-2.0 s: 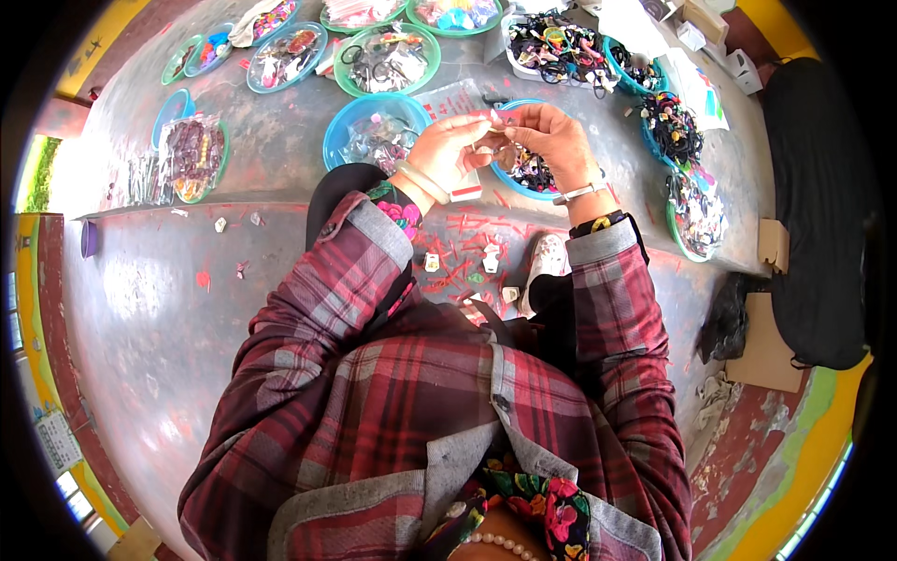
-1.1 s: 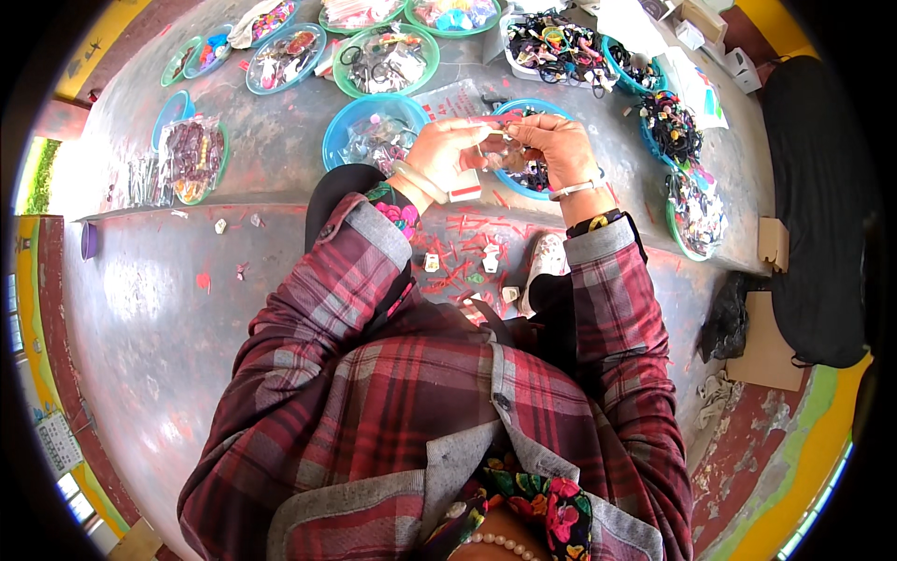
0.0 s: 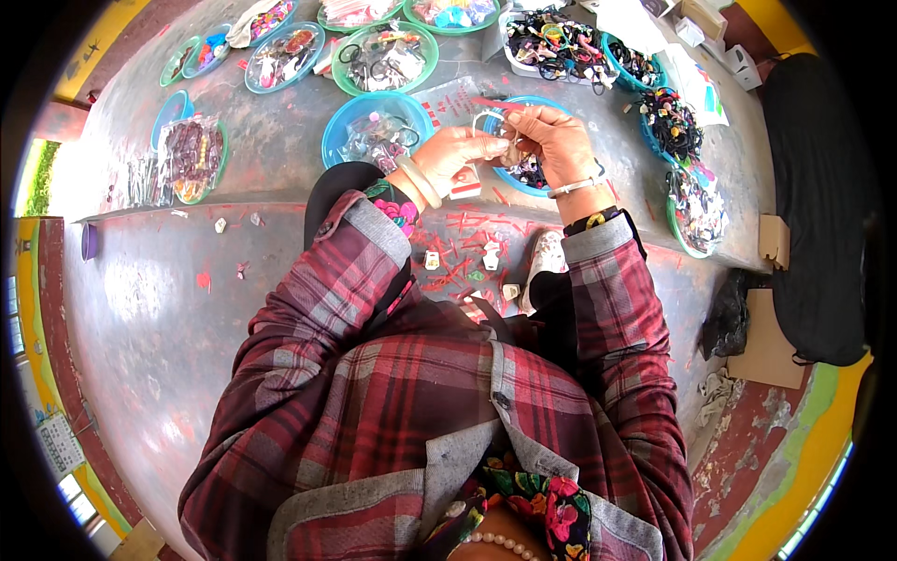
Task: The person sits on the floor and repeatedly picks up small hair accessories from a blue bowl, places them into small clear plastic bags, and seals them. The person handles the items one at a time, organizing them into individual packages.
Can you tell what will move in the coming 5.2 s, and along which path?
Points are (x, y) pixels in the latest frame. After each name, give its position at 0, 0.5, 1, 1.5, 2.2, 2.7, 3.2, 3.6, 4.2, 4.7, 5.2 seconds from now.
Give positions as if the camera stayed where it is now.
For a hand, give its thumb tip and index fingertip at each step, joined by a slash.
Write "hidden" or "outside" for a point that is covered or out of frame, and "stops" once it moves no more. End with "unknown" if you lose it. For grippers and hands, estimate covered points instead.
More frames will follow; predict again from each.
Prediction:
small clear plastic bag: (498, 132) (492, 140) (490, 138) (484, 136) (496, 155) (496, 154) (494, 152) (494, 142) (501, 140) (502, 147) (508, 134)
beige hair tie with white charm: (495, 135) (491, 142) (493, 142) (486, 144) (496, 166) (493, 166) (497, 164) (495, 149) (509, 144) (501, 152) (507, 141)
left hand: (500, 141)/(507, 150) (497, 148)/(501, 147) (473, 107)/(489, 116) (482, 117)/(491, 121) (502, 135)/(511, 142) (501, 134)/(508, 142) (496, 131)/(503, 139) (474, 114)/(486, 120) (490, 122)/(503, 124) (481, 118)/(498, 128) (494, 134)/(496, 150)
right hand: (516, 116)/(513, 119) (509, 123)/(505, 121) (509, 124)/(508, 119) (502, 151)/(497, 136) (502, 178)/(499, 173) (503, 190)/(495, 186) (507, 182)/(489, 171) (515, 139)/(510, 111) (519, 124)/(526, 123) (516, 129)/(516, 128) (525, 114)/(524, 116)

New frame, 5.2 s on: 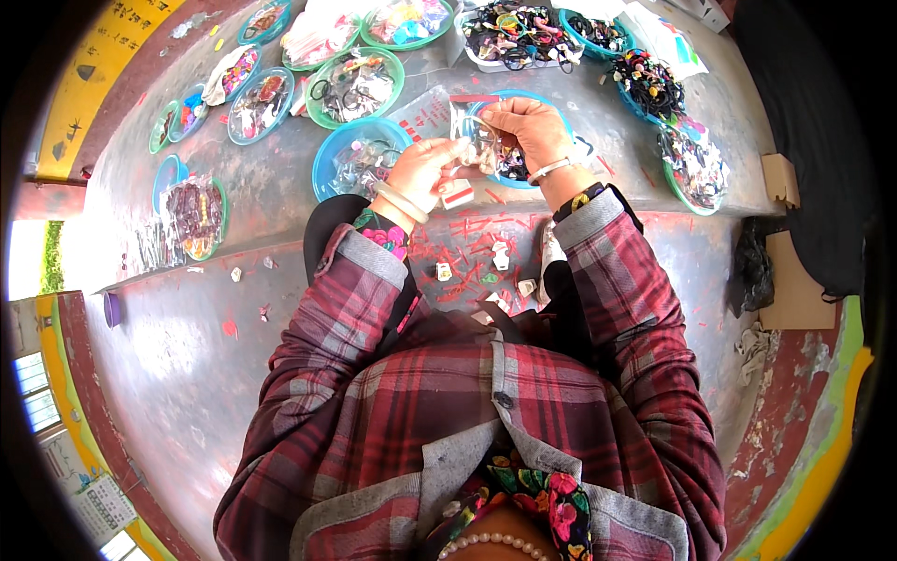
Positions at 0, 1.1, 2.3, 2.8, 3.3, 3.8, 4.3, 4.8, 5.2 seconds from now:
small clear plastic bag: (475, 135) (464, 138) (462, 156) (462, 157) (461, 159) (467, 152) (466, 156) (465, 156) (455, 158)
beige hair tie with white charm: (475, 142) (465, 138) hidden hidden hidden hidden hidden hidden (453, 164)
left hand: (460, 138)/(467, 153) (433, 127)/(450, 123) (458, 157)/(466, 158) (463, 158)/(468, 155) (465, 159)/(470, 159) (460, 150)/(471, 147) (463, 156)/(471, 144) (464, 152)/(473, 144) (443, 134)/(460, 133)
right hand: (487, 111)/(487, 114) (478, 123)/(477, 131) (471, 154)/(473, 151) (469, 155)/(472, 151) (472, 158)/(474, 152) (475, 139)/(472, 136) (474, 145)/(479, 149) (475, 141)/(480, 142) (491, 125)/(491, 123)

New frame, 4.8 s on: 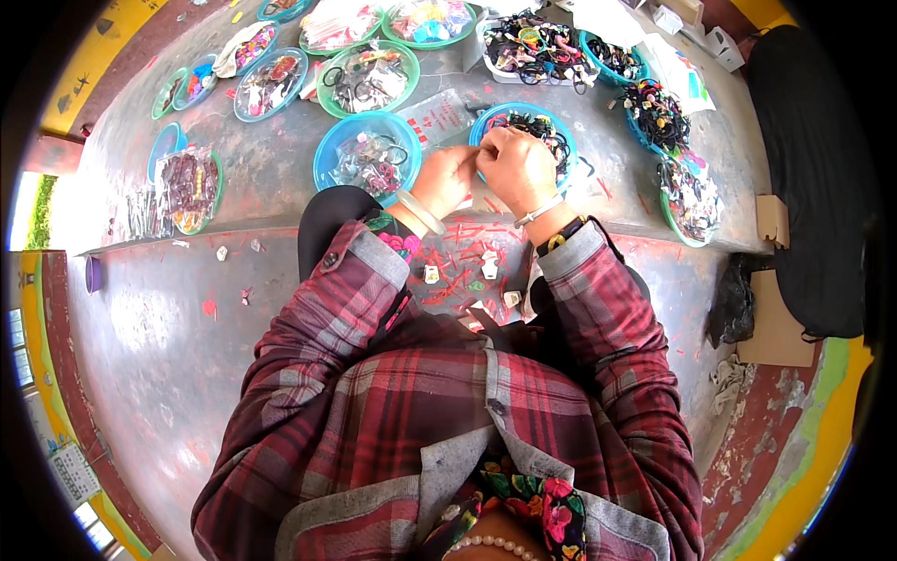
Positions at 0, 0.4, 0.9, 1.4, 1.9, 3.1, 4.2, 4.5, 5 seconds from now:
small clear plastic bag: (474, 163) (463, 163) (427, 145) (437, 143) (437, 149) (444, 151) (442, 154) (456, 154) (477, 163)
beige hair tie with white charm: hidden (461, 169) (429, 149) (438, 147) (440, 152) (446, 154) (444, 157) (458, 157) (478, 162)
thin red peel-off strip: hidden (489, 143) (486, 181) hidden hidden hidden (468, 210) hidden hidden
left hand: (474, 159)/(483, 152) (456, 139)/(472, 140) (408, 121)/(423, 122) (419, 122)/(434, 122) (423, 123)/(435, 122) (443, 141)/(446, 132) (429, 126)/(441, 129) (439, 127)/(457, 128) (456, 136)/(478, 138)
right hand: (487, 149)/(491, 151) (505, 136)/(504, 133) (489, 180)/(491, 179) (466, 245)/(450, 204) (465, 231)/(460, 226) (480, 252)/(453, 230) (484, 202)/(466, 192) (496, 150)/(496, 135) (497, 147)/(495, 143)

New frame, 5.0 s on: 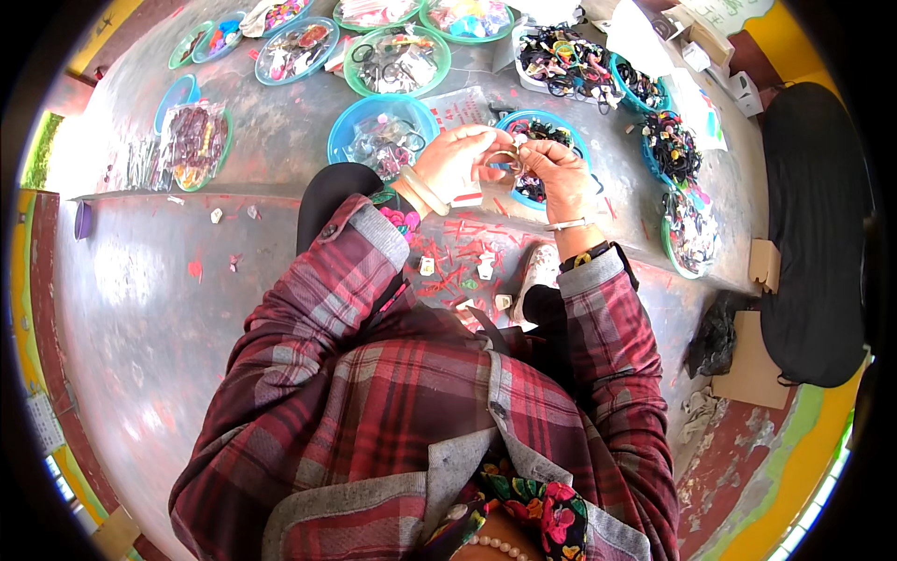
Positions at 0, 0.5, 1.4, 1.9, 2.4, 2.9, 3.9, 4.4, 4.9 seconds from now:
small clear plastic bag: (502, 163) (504, 175) (503, 174) (504, 169) (506, 177) (504, 171) (373, 136) (385, 135) (385, 135)
beige hair tie with white charm: (503, 163) (504, 168) (503, 170) (503, 166) (505, 174) (504, 167) (369, 135) (384, 131) (384, 131)
left hand: (488, 133)/(508, 139) (495, 141)/(507, 147) (491, 133)/(501, 140) (496, 140)/(501, 144) (500, 144)/(503, 154) (500, 141)/(507, 155) (362, 143)/(370, 142) (450, 195)/(447, 206) (464, 186)/(436, 181)
right hand: (524, 151)/(522, 147) (523, 154)/(520, 146) (529, 156)/(520, 157) (538, 139)/(532, 130) (521, 150)/(521, 154) (524, 146)/(527, 155) (537, 137)/(534, 149) (553, 133)/(546, 145) (557, 128)/(550, 144)

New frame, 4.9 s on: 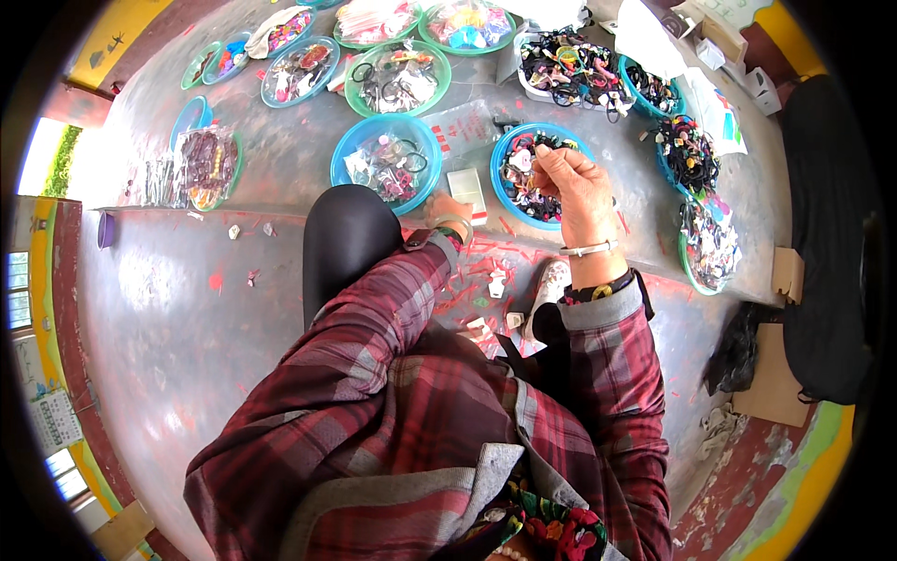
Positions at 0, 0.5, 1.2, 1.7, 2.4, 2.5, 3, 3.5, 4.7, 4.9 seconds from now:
stack of clear bags with red strips: (468, 195) (474, 193) (462, 242) (464, 225) (471, 226) (470, 225) (466, 220) (478, 222) stops
left hand: (470, 204)/(443, 199) (468, 199)/(459, 194) (476, 218)/(490, 199) (484, 209)/(496, 203) (486, 207)/(499, 203) (487, 207)/(501, 200) (482, 201)/(495, 193) (491, 214)/(499, 207) (490, 229)/(501, 206) (493, 233)/(506, 210)
right hand: (545, 147)/(539, 165) (544, 150)/(539, 165) (495, 183)/(497, 158) (497, 181)/(502, 166) (508, 176)/(509, 164) (509, 178)/(506, 160) (498, 186)/(499, 172) (503, 185)/(504, 184) (513, 177)/(518, 179) (521, 172)/(524, 173)

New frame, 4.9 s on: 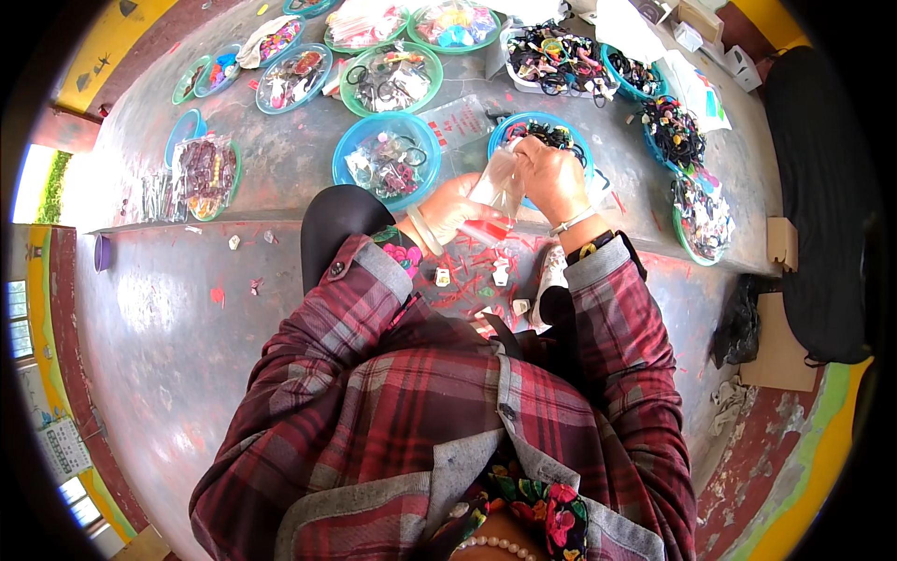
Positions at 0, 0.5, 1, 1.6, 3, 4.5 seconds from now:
stack of clear bags with red strips: (491, 205) (478, 202) (458, 189) (463, 204) stops
small clear plastic bag: (500, 182) (546, 148) (527, 151) (503, 133) (505, 143) (497, 143)
left hand: (499, 212)/(510, 191) (481, 212)/(485, 197) (453, 193)/(447, 184) (501, 160)/(486, 113) (491, 152)/(498, 158) (491, 154)/(494, 160)
right hand: (521, 153)/(524, 155) (571, 123)/(573, 125) (562, 126)/(554, 127) (543, 136)/(536, 136) (515, 163)/(512, 165) (512, 169)/(512, 169)

